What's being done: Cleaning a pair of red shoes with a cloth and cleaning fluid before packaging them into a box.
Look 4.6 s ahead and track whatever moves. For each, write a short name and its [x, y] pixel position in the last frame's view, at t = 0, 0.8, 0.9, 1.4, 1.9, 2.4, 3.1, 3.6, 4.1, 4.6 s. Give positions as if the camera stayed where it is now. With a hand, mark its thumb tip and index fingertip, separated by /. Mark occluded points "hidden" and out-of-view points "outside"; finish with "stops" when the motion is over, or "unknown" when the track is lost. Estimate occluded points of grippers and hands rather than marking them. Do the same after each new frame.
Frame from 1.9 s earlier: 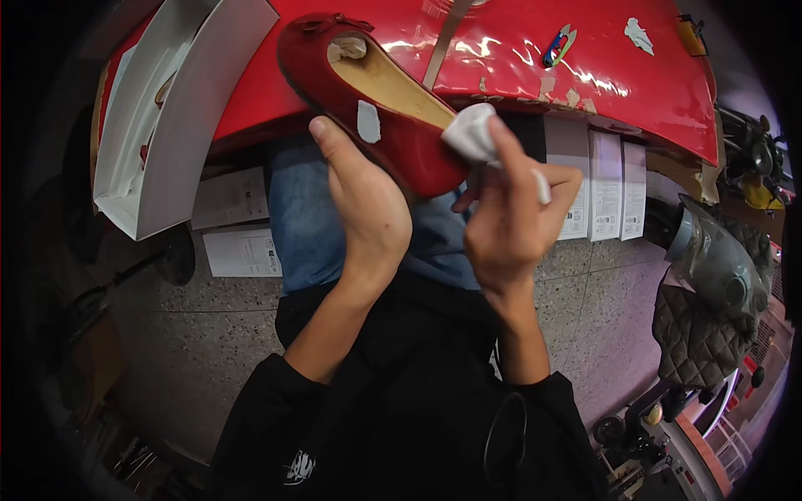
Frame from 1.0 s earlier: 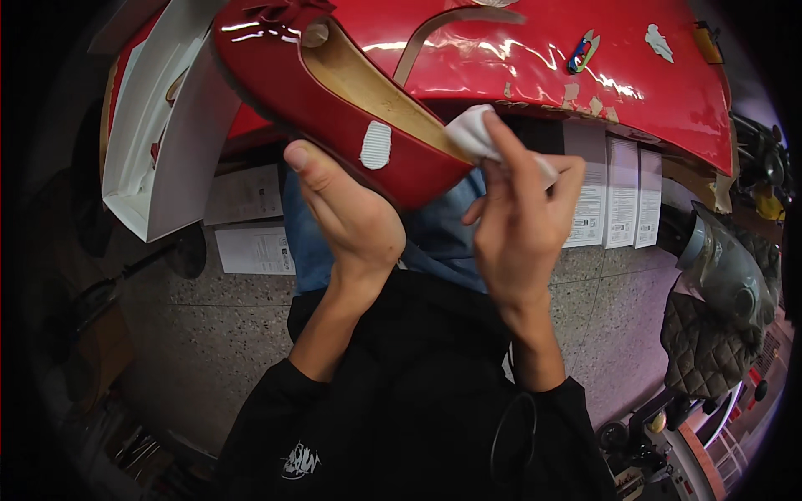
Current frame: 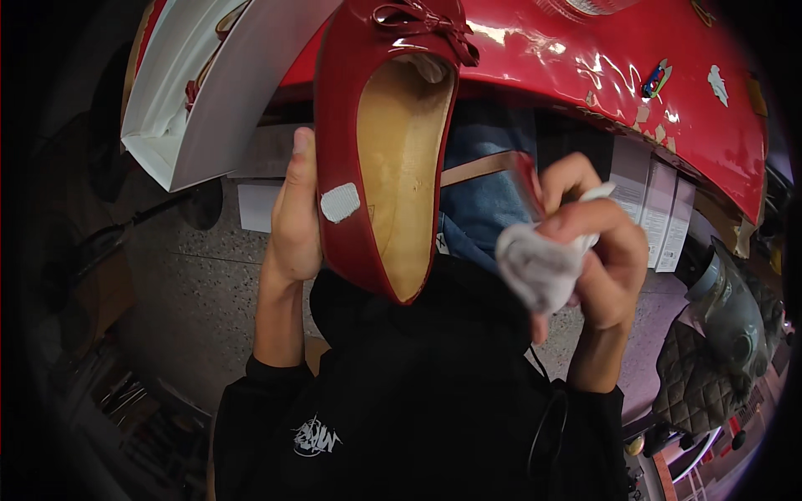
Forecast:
red patent shoe with bow and strap: [388, 144] [429, 125] [408, 137] [414, 159] [429, 172] [421, 153] [419, 109] [426, 131] [451, 89] [441, 119]
white cleaning cloth: [539, 263] [428, 214] [511, 151] [561, 160] [504, 68] outside [600, 155] [473, 22] [452, 217] [574, 91]
left hand: [288, 137]/[370, 124] [361, 145]/[396, 168] [337, 147]/[379, 150] [334, 152]/[392, 152] [369, 149]/[408, 159] [370, 143]/[425, 169] [377, 105]/[472, 128] [380, 118]/[468, 109] [371, 134]/[481, 115] [391, 125]/[471, 121]
right hand: [558, 252]/[538, 231] [485, 223]/[461, 190] [526, 193]/[521, 149] [567, 186]/[577, 144] [531, 82]/[516, 47] [526, 32]/outside [600, 189]/[609, 119] [514, 88]/[510, 9] [516, 177]/[464, 167] [575, 153]/[612, 88]

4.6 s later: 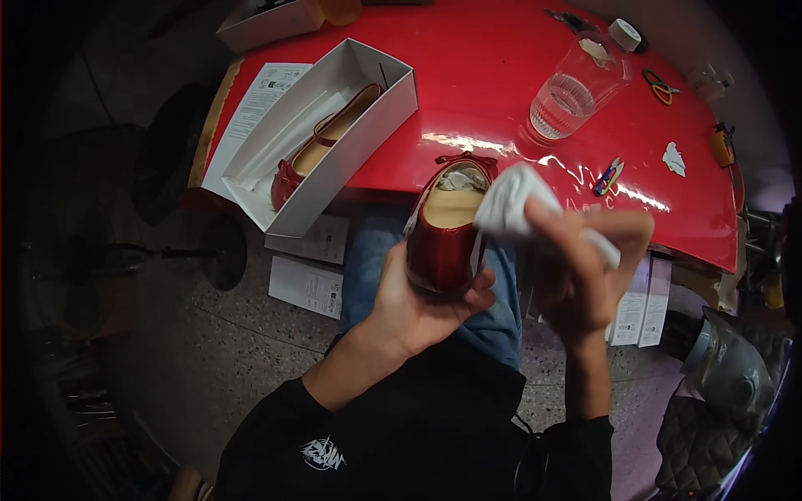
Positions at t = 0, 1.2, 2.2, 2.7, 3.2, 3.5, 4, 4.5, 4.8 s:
red patent shoe with bow and strap: [449, 223] [434, 234] [437, 185] [477, 187] [494, 181] [494, 186] [476, 179] [495, 163] [500, 85]
white cleaning cloth: [516, 203] [483, 333] [475, 296] [528, 289] [555, 284] [594, 227] [584, 247] [579, 244] [555, 240]
left hand: [418, 224]/[467, 224] [378, 201]/[430, 213] [397, 180]/[450, 185] [414, 178]/[476, 172] [421, 170]/[475, 164] [418, 175]/[471, 166] [403, 185]/[453, 167] [407, 149]/[430, 128] [446, 28]/[495, 40]
right hand: [526, 239]/[525, 199] [496, 345]/[485, 312] [488, 295]/[480, 283] [535, 293]/[546, 266] [538, 295]/[563, 265] [586, 258]/[601, 226] [576, 263]/[583, 239] [592, 255]/[587, 230] [567, 250]/[552, 226]

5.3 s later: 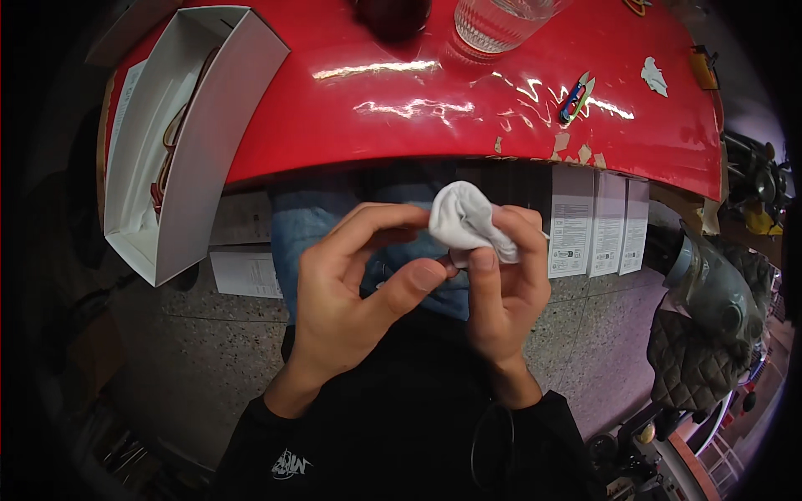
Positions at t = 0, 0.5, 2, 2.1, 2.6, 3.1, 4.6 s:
white cleaning cloth: [466, 222] [414, 228] [401, 262] [402, 250] [393, 244] [388, 245] [410, 262]
left hand: [438, 268]/[425, 209] [387, 227]/[402, 213] [380, 262]/[389, 230] [390, 242]/[392, 212] [383, 260]/[402, 234] [370, 249]/[377, 228] [385, 263]/[389, 237]
right hand: [471, 257]/[485, 206] [464, 240]/[485, 190] [442, 231]/[447, 206] [454, 216]/[465, 194] [405, 255]/[414, 211] [419, 248]/[407, 225] [416, 276]/[405, 251]

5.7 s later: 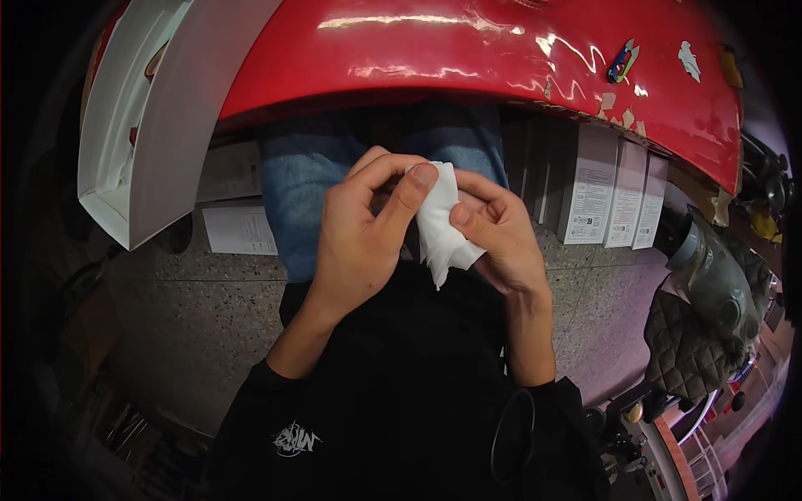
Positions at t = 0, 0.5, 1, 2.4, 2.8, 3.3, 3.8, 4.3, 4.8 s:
red patent shoe with bow and strap: [150, 75] [150, 75] [198, 24] [346, 111] [350, 120] [391, 105] [393, 119] [384, 128] [378, 133]
white cleaning cloth: [442, 223] hidden hidden hidden hidden [428, 154] [448, 161] [459, 143] [473, 130]
left hand: [430, 173]/[432, 172] [99, 302]/[259, 189] [159, 42]/[174, 70] [333, 203]/[325, 110] [310, 130]/[391, 127] [321, 104]/[400, 132] [328, 117]/[384, 143] [318, 122]/[382, 139] [308, 126]/[376, 134]

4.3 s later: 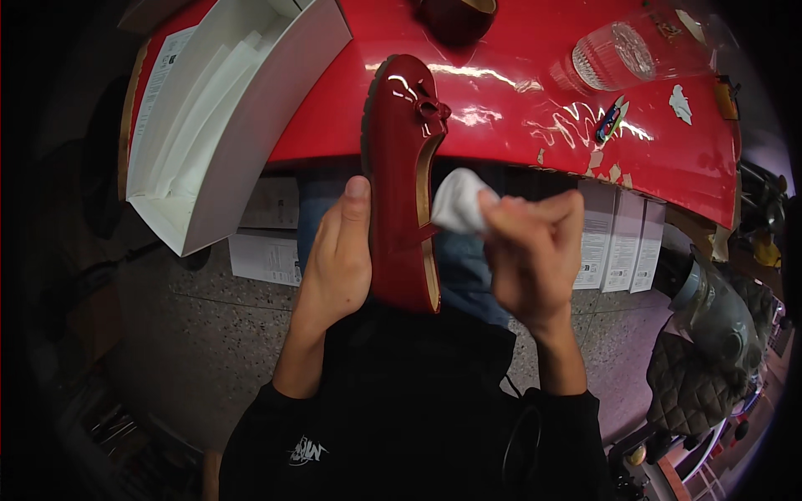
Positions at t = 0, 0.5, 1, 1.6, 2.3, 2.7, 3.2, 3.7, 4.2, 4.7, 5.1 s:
red patent shoe with bow and strap: [401, 185] [397, 189] [356, 190] [341, 193] [407, 188] [414, 196] [404, 193] [410, 201] [387, 227] [390, 229] [392, 233]
white cleaning cloth: [461, 203] [473, 192] [393, 221] [377, 244] [449, 262] [405, 215] [478, 94] [414, 187] [432, 109] [431, 111] [410, 140]
left hand: [348, 178]/[398, 194] [340, 181]/[393, 189] [313, 202]/[368, 201] [302, 195]/[361, 180] [357, 170]/[394, 193] [363, 182]/[371, 212] [352, 189]/[383, 198] [361, 194]/[380, 219] [347, 225]/[388, 223] [356, 227]/[404, 223] [359, 236]/[400, 232]
right hand: [477, 229]/[476, 194] [492, 214]/[492, 183] [406, 252]/[406, 217] [402, 267]/[390, 235] [471, 276]/[483, 243] [436, 234]/[414, 215] [481, 138]/[486, 87] [438, 224]/[418, 196] [455, 140]/[441, 100] [464, 138]/[445, 99] [452, 165]/[423, 126]

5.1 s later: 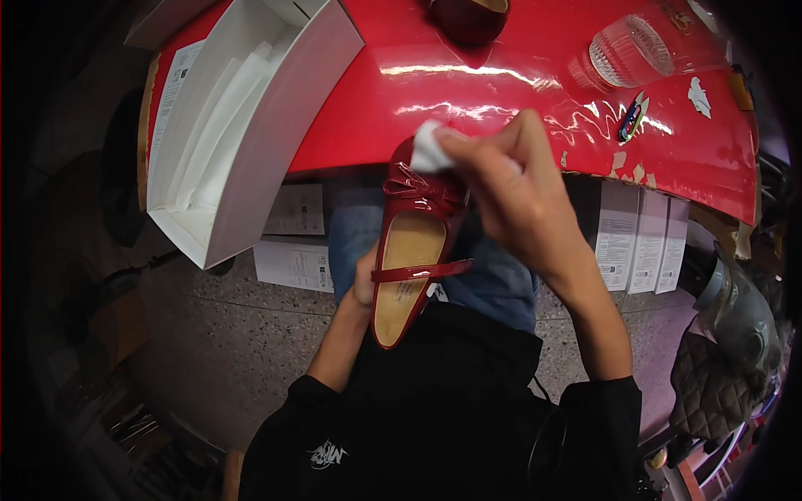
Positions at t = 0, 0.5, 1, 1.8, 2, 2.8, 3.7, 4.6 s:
red patent shoe with bow and strap: [416, 238] [418, 243] [419, 241] [416, 235] [416, 238] [416, 241] [392, 239] [371, 239]
white cleaning cloth: [430, 148] [463, 182] [469, 174] [465, 129] [425, 133] [421, 193] [456, 150] [409, 257]
left hand: [383, 241]/[424, 236] [394, 243]/[440, 225] [392, 238]/[444, 225] [385, 236]/[433, 227] [387, 234]/[436, 225] [378, 239]/[439, 242] [358, 236]/[437, 262] [337, 244]/[420, 272]
right hand: [473, 172]/[442, 134] [465, 202]/[475, 168] [472, 205]/[481, 175] [491, 154]/[476, 113] [461, 156]/[432, 118] [459, 230]/[409, 190] [478, 179]/[473, 139] [450, 257]/[434, 230]

